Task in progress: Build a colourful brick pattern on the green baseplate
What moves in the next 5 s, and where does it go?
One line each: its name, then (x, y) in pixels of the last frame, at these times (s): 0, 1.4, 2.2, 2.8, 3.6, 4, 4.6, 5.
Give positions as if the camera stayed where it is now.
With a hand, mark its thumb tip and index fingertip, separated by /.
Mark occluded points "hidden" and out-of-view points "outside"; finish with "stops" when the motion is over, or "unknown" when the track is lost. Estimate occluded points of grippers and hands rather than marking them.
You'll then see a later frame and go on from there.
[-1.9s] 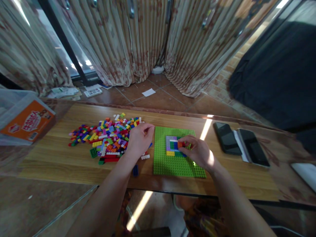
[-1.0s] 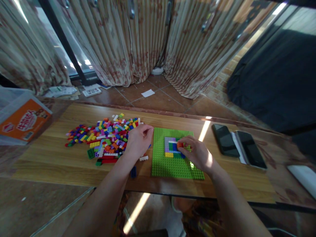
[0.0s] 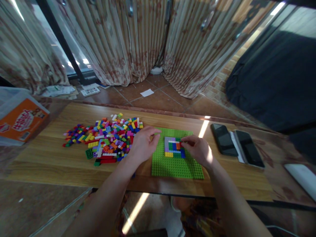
left hand: (159, 135)/(162, 134) (175, 151)/(177, 149) (163, 135)/(167, 131) (130, 119)/(134, 116) (123, 119)/(128, 117) stops
right hand: (182, 143)/(181, 142) (179, 144)/(179, 142) (185, 136)/(183, 137) (131, 185)/(131, 174) (136, 160)/(133, 153) (135, 159)/(134, 158) (136, 161)/(133, 159) (155, 142)/(152, 140)

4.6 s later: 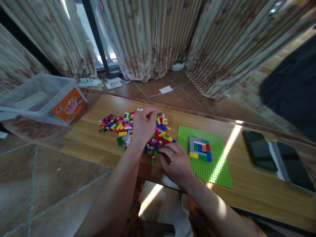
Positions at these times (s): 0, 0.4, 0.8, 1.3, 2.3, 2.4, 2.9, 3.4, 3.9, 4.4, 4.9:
left hand: (155, 112)/(159, 112) (155, 114)/(158, 113) (157, 119)/(162, 118) (155, 123)/(162, 117) (162, 121)/(165, 114) (167, 121)/(167, 111) (161, 120)/(166, 117) (155, 120)/(158, 114) (159, 123)/(162, 120) (145, 121)/(148, 118) (133, 128)/(140, 124)
right hand: (161, 154)/(158, 152) (181, 140)/(178, 137) (172, 143)/(169, 139) (175, 140)/(173, 139) (183, 140)/(178, 139) (183, 140)/(178, 140) (186, 141)/(181, 142) (184, 141)/(180, 143) (183, 142)/(179, 142) (182, 143)/(177, 143) (181, 145)/(177, 145)

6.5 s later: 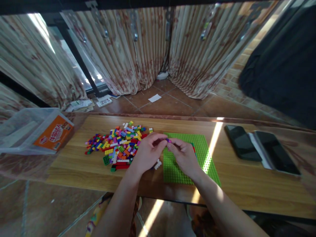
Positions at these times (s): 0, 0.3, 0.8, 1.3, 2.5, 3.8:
small magenta brick: (168, 140) (165, 141) (164, 147) (160, 147) (154, 144) (154, 144)
left hand: (165, 142)/(169, 140) (165, 142)/(167, 143) (164, 143)/(163, 149) (130, 137)/(132, 140) (109, 147)/(111, 146) (123, 133)/(122, 133)
right hand: (167, 144)/(163, 144) (165, 145)/(162, 147) (161, 150)/(160, 154) (157, 149)/(159, 150) (156, 152)/(153, 150) (162, 147)/(157, 146)

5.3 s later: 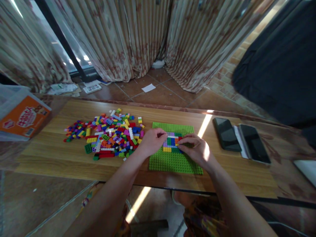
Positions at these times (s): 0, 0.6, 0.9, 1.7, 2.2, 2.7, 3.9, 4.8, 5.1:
left hand: (167, 136)/(168, 139) (166, 136)/(168, 139) (167, 136)/(168, 138) (166, 136)/(168, 138) (166, 137)/(168, 138) (167, 137)/(169, 138) (166, 137)/(168, 139) (135, 119)/(137, 118) (124, 127)/(129, 122)
right hand: (178, 145)/(178, 144) (180, 144)/(179, 142) (179, 143)/(179, 143) (177, 143)/(178, 143) (177, 143)/(177, 143) (180, 143)/(180, 143) (176, 142)/(180, 144) (167, 152)/(166, 134) (167, 151)/(165, 134)

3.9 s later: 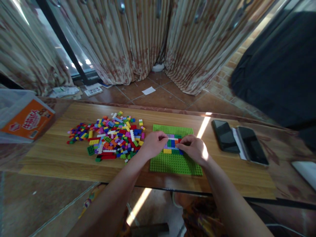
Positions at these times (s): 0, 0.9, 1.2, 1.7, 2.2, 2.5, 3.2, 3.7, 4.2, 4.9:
dark blue brick: (138, 131) (138, 131) (138, 131) (137, 131) (135, 131) (134, 129) (135, 125) (136, 126) (137, 126) (161, 134)
dark blue brick: (138, 133) (138, 133) (138, 133) (137, 134) (135, 133) (133, 132) (135, 128) (136, 129) (136, 129) (158, 133)
left hand: (167, 139)/(169, 140) (136, 121)/(138, 120) (126, 129)/(130, 124) (135, 134)/(142, 127) (135, 134)/(142, 128) (135, 133)/(140, 128) (138, 129)/(141, 124) (139, 130)/(142, 124) (139, 130)/(143, 125) (158, 131)/(163, 128)
right hand: (176, 144)/(180, 145) (167, 153)/(167, 136) (167, 152)/(165, 136) (172, 140)/(174, 129) (197, 122)/(194, 124) (196, 123)/(194, 125) (199, 127)/(185, 121) (197, 130)/(188, 121) (194, 132)/(186, 122) (168, 137)/(167, 126)

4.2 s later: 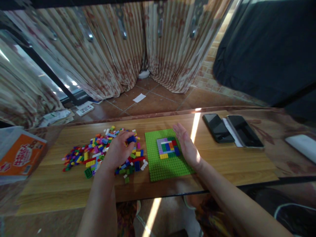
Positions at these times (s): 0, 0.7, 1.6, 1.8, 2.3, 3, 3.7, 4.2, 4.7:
dark blue brick: (131, 138) (155, 141) (177, 128) (177, 130) (167, 136) stops
dark blue brick: (131, 141) (152, 141) (152, 140) (152, 141) (152, 139) (152, 141) (152, 140) (153, 141) (155, 140)
left hand: (134, 142)/(136, 135) (151, 140)/(156, 135) (152, 137)/(153, 134) (153, 139)/(154, 136) (155, 143)/(156, 138) (156, 143)/(158, 139) (156, 143)/(158, 139) (156, 145)/(158, 139) (157, 145)/(159, 137)
right hand: (186, 132)/(177, 123) (162, 144)/(158, 133) (177, 130)/(179, 128) (178, 131)/(179, 127) (170, 140)/(166, 138) (171, 138)/(165, 135) (170, 140)/(164, 136) (168, 141)/(163, 137) (166, 139)/(163, 137)

